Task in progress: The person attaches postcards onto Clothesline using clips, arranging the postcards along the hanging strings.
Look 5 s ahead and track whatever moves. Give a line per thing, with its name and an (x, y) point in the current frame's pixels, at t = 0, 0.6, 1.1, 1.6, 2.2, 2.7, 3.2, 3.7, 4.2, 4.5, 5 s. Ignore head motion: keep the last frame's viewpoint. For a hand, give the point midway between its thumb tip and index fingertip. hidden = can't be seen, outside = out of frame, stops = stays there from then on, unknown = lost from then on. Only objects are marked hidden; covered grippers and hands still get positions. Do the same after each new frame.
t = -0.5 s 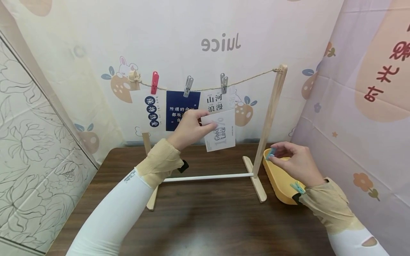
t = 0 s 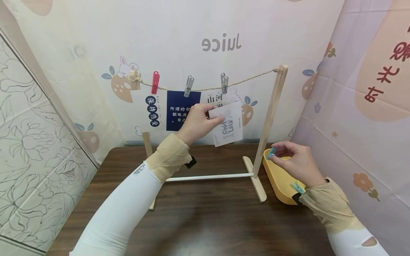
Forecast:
white Good Luck postcard: (227, 124) (233, 117) (239, 113) (245, 108) (248, 106) (250, 105) (252, 103) stops
light blue clothespin: (272, 154) (273, 152) (274, 147) (275, 138) (281, 113) (282, 87) (276, 70) (265, 68) (261, 68) (260, 72) (260, 74)
left hand: (230, 117) (236, 111) (243, 104) (247, 104) (251, 103) (252, 99) (253, 97) (259, 93) stops
right hand: (278, 153) (280, 153) (281, 148) (284, 137) (290, 112) (294, 86) (287, 70) (275, 63) (271, 59) (269, 61) (269, 65)

